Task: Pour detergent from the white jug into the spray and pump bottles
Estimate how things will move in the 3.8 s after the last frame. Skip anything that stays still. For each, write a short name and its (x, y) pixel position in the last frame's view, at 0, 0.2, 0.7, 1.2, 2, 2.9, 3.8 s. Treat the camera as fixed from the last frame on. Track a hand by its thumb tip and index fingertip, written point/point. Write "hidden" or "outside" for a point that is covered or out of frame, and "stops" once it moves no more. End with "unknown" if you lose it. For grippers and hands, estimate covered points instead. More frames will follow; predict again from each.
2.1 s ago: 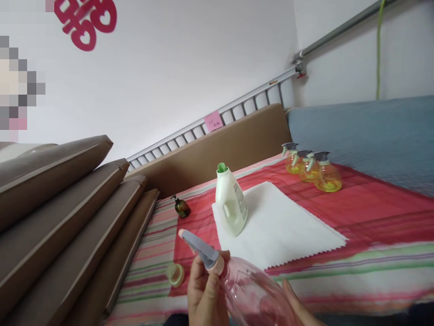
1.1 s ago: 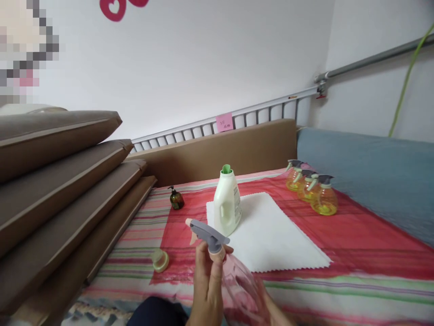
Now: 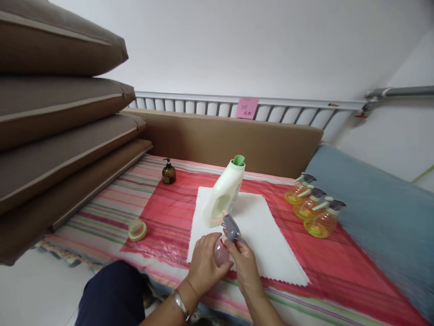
pink spray bottle with grey trigger: (224, 246) (223, 248) (220, 251) (218, 251) stops
right hand: (226, 238)/(224, 233) (224, 239)/(226, 234) (225, 243)/(224, 233) (222, 241)/(221, 234) (221, 241)/(223, 229) (220, 244)/(222, 231) (221, 246)/(223, 232)

